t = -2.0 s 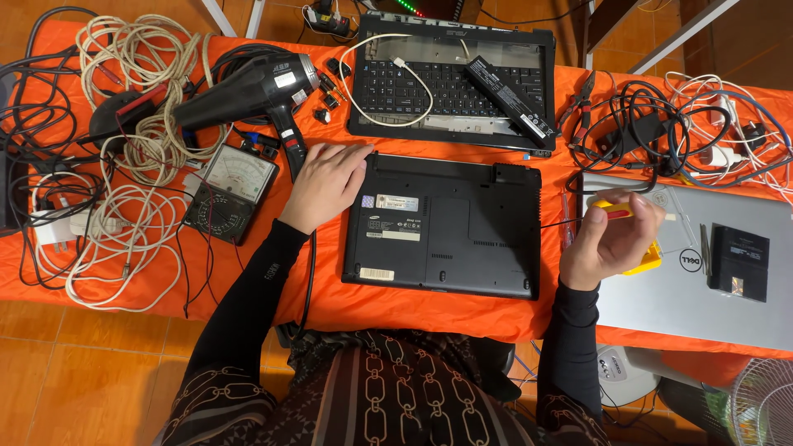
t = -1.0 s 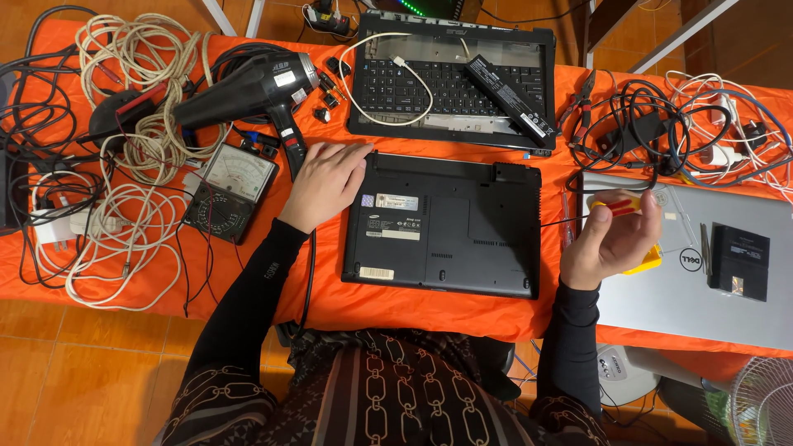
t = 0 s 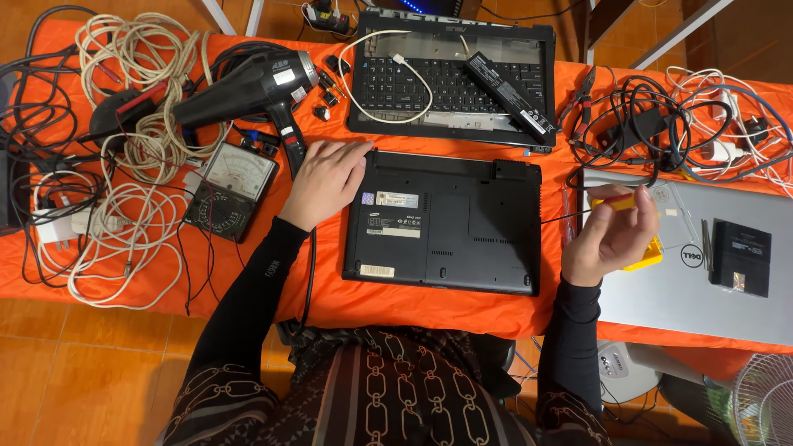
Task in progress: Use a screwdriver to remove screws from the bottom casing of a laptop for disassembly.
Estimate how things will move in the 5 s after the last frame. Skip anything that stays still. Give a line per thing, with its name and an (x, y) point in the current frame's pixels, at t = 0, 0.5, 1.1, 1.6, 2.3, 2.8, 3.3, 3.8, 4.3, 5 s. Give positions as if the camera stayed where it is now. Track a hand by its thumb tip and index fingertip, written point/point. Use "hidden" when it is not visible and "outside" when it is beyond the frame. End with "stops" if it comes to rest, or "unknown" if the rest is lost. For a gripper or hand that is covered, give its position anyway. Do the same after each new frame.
left hand: (361, 165)/(368, 146) (362, 166)/(368, 145) (365, 163)/(370, 141) (366, 164)/(371, 146) (365, 166)/(371, 146) (364, 166)/(371, 147) (365, 165)/(371, 148) (365, 166)/(371, 147) (377, 179)/(372, 145) (377, 181)/(372, 146)

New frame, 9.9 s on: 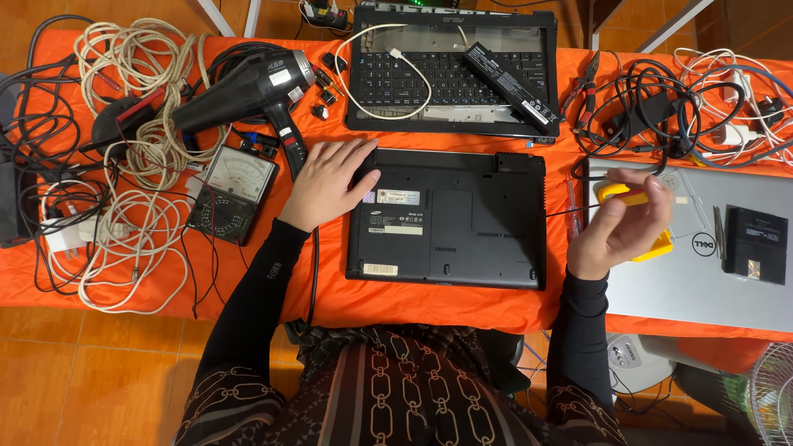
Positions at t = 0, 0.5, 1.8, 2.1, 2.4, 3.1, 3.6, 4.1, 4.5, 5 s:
yellow and red screwdriver: (616, 201) (615, 198) (616, 201) (615, 200) (615, 199) (615, 200) (615, 195) (620, 191) (620, 183) (616, 204)

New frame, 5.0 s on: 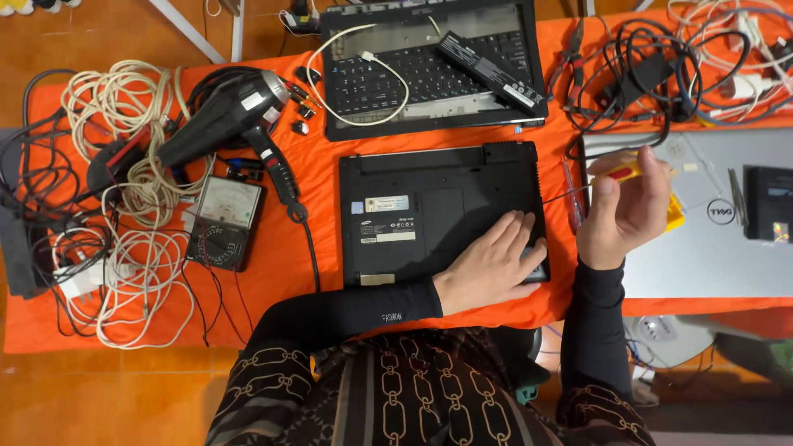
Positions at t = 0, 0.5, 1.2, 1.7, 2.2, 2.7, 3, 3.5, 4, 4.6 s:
right hand: (600, 177)/(636, 156) (597, 176)/(629, 158) (607, 177)/(645, 157) (597, 173)/(645, 154) (608, 175)/(650, 149) (604, 176)/(646, 156) (605, 175)/(647, 151) (619, 171)/(662, 150) (615, 172)/(657, 149) (604, 173)/(640, 156)

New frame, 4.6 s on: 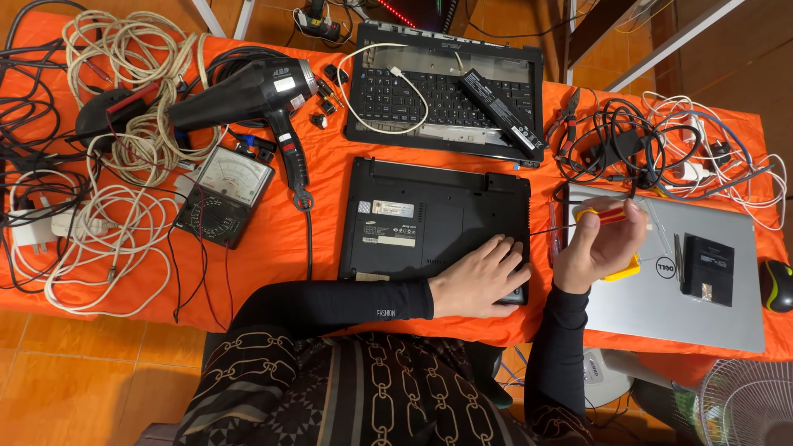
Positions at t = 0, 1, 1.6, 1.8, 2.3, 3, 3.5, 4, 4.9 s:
right hand: (591, 214)/(623, 204) (589, 218)/(619, 208) (594, 219)/(621, 205) (591, 220)/(619, 206) (587, 216)/(618, 202) (578, 215)/(615, 203) (595, 218)/(638, 199) (586, 217)/(620, 203) (601, 219)/(632, 207)

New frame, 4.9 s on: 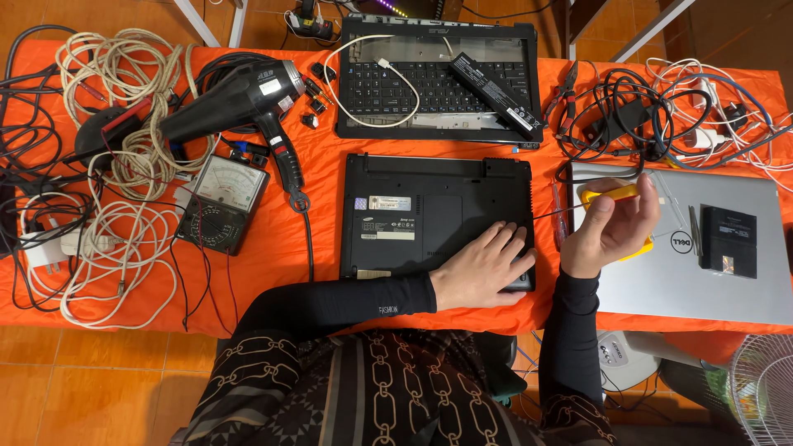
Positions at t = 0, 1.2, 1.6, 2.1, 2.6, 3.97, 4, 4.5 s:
yellow and red screwdriver: (601, 199) (601, 201) (600, 201) (600, 197) (610, 191) (616, 197) (618, 196) (616, 210)
right hand: (606, 196)/(639, 181) (604, 196)/(636, 180) (605, 198)/(638, 180) (588, 196)/(624, 177) (608, 194)/(644, 174) (624, 201)/(652, 184) (625, 200)/(653, 184) (643, 207)/(671, 192)

